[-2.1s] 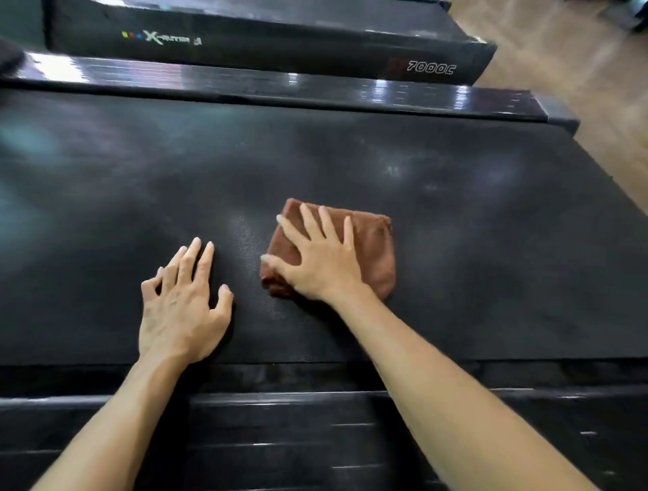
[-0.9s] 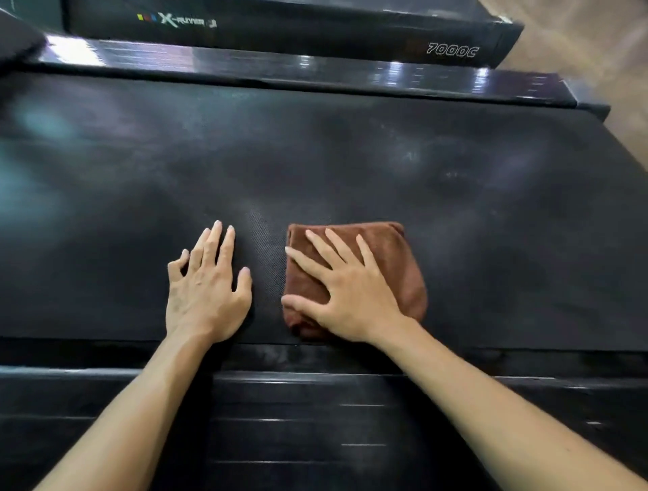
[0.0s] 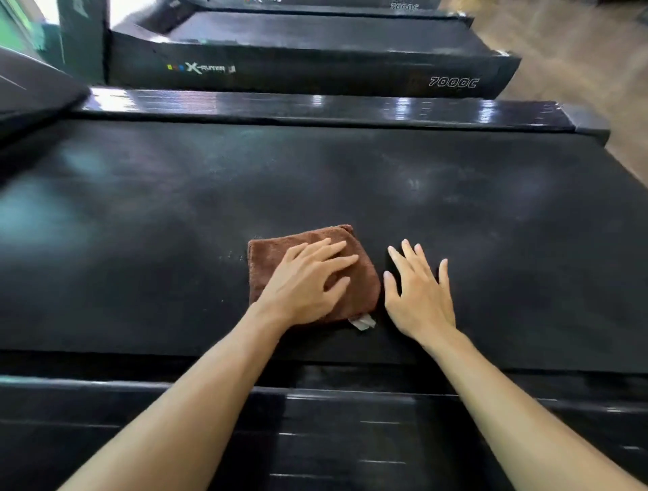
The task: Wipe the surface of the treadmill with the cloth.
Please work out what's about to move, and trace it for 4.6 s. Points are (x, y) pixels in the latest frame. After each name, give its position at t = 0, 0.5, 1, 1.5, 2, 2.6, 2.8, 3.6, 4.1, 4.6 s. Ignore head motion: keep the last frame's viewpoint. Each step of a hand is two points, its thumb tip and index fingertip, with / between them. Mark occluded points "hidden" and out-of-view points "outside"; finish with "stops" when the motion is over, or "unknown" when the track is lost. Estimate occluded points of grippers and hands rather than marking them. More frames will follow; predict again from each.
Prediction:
brown cloth: (313, 276) (265, 291) (224, 301) (217, 286) (242, 264) (274, 306) (321, 292) (402, 248) (410, 260) (436, 317)
left hand: (346, 276)/(357, 253) (303, 284)/(271, 246) (268, 284)/(232, 251) (256, 266)/(222, 241) (270, 247)/(241, 222) (286, 305)/(263, 261) (327, 291)/(319, 245) (395, 246)/(383, 217) (402, 258)/(392, 226) (433, 322)/(418, 275)
right hand: (392, 272)/(395, 245) (388, 271)/(394, 243) (389, 270)/(393, 243) (388, 271)/(396, 244) (390, 270)/(395, 245) (301, 271)/(303, 241) (347, 270)/(355, 240) (404, 233)/(412, 210) (413, 242)/(418, 219) (438, 301)/(443, 270)

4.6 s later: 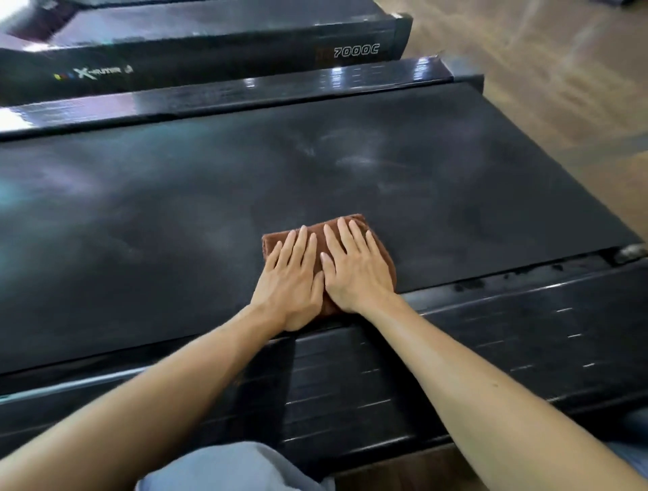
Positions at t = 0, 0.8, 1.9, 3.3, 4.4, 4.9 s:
brown cloth: (328, 265) (451, 221) (446, 210) (456, 224) (418, 181) (399, 169)
left hand: (319, 270)/(308, 233) (452, 221)/(432, 192) (313, 231)/(300, 206) stops
right hand: (326, 251)/(331, 224) (458, 205)/(453, 187) (393, 204)/(419, 176) (404, 234)/(419, 195) (369, 178)/(392, 157) (351, 173)/(369, 150)

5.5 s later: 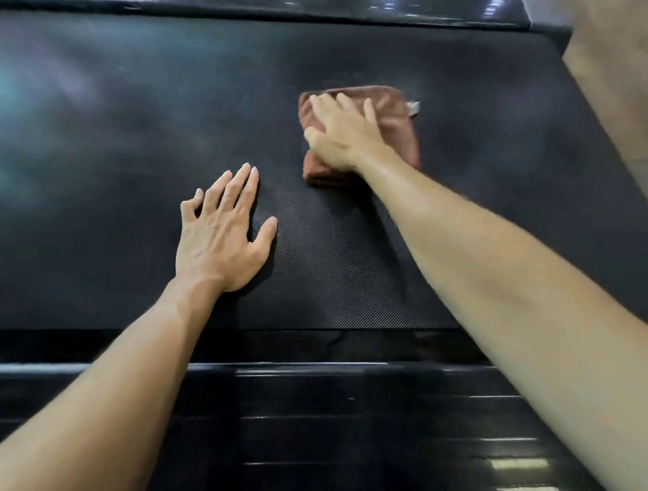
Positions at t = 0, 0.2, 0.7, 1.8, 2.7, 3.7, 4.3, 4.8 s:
brown cloth: (360, 136) (391, 203) (420, 202) (416, 152) (404, 184) (402, 159) (399, 188) (503, 235)
left hand: (272, 217)/(253, 170) (272, 216)/(247, 168) (271, 217)/(246, 170) (272, 217)/(246, 170) (270, 215)/(244, 168) (268, 215)/(243, 167) (291, 212)/(265, 168) (399, 243)/(387, 194)
right hand: (311, 131)/(318, 100) (340, 203)/(328, 165) (373, 194)/(362, 158) (375, 136)/(373, 110) (360, 174)/(345, 152) (363, 144)/(344, 136) (355, 182)/(337, 164) (464, 227)/(439, 200)

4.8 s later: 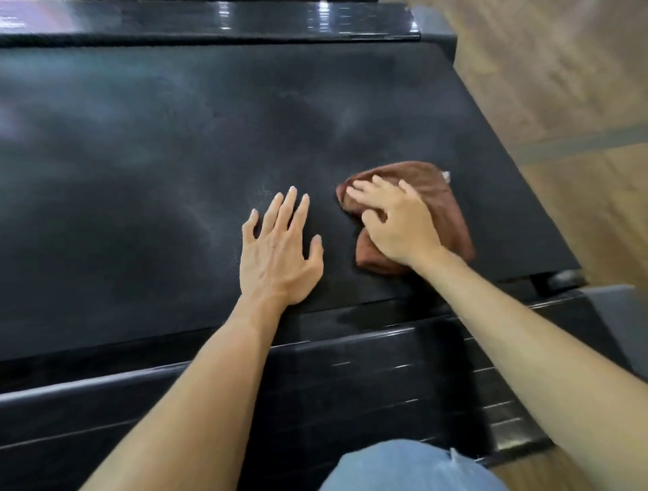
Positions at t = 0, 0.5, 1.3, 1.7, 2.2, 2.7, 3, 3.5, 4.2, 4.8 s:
brown cloth: (405, 217) (410, 227) (459, 191) (485, 192) (490, 195) (473, 182) (517, 224) (524, 229) (455, 171) (402, 192)
right hand: (372, 214)/(351, 193) (374, 227)/(351, 199) (426, 169)/(414, 146) (455, 170)/(458, 144) (459, 173)/(461, 146) (442, 166)/(432, 139) (489, 197)/(495, 170) (514, 197)/(533, 182) (424, 154)/(423, 129) (371, 184)/(354, 157)

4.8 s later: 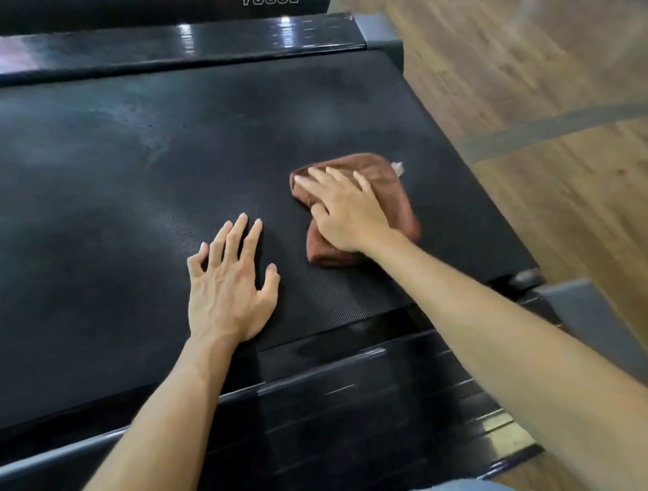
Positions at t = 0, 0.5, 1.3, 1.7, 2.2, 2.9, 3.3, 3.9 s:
brown cloth: (355, 209) (342, 209) (408, 184) (378, 208) (326, 192) (320, 161) (302, 197) (252, 211)
left hand: (270, 264)/(253, 223) (270, 265)/(252, 222) (270, 266)/(253, 221) (215, 223)/(201, 181) (203, 216)/(191, 173) (178, 210)/(178, 172) (160, 210)/(175, 177) (171, 198)/(178, 178)
right hand: (322, 204)/(303, 177) (311, 206)/(287, 181) (372, 171)/(366, 146) (338, 192)/(327, 167) (287, 186)/(270, 165) (275, 148)/(270, 128) (259, 194)/(240, 172) (202, 187)/(208, 163)

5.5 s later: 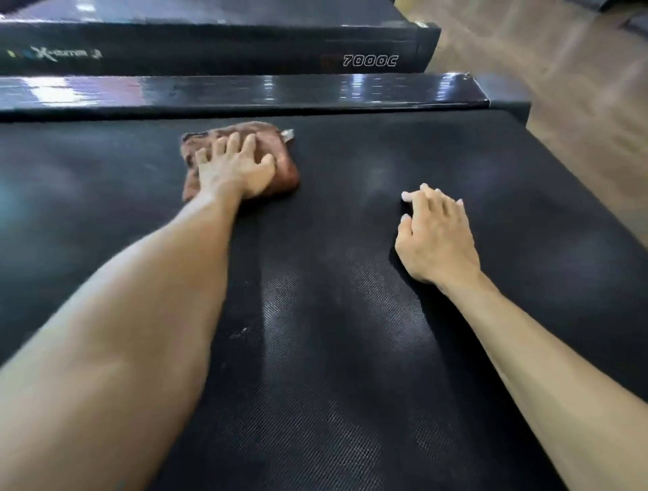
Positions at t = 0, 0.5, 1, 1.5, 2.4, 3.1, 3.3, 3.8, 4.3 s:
brown cloth: (239, 162) (254, 223) (255, 288) (271, 332) (447, 203) (431, 187) (535, 200) (569, 213) (523, 204)
left hand: (288, 154)/(271, 131) (289, 214)/(266, 186) (297, 270)/(268, 227) (228, 326)/(234, 270) (331, 228)/(314, 186) (332, 231)/(319, 188) stops
right hand: (412, 215)/(412, 193) (409, 215)/(411, 195) (396, 237)/(396, 205) (297, 300)/(293, 247) (399, 178)/(415, 157) (405, 190)/(397, 165) (499, 194)/(503, 170) (525, 206)/(524, 183) (497, 214)/(493, 182)

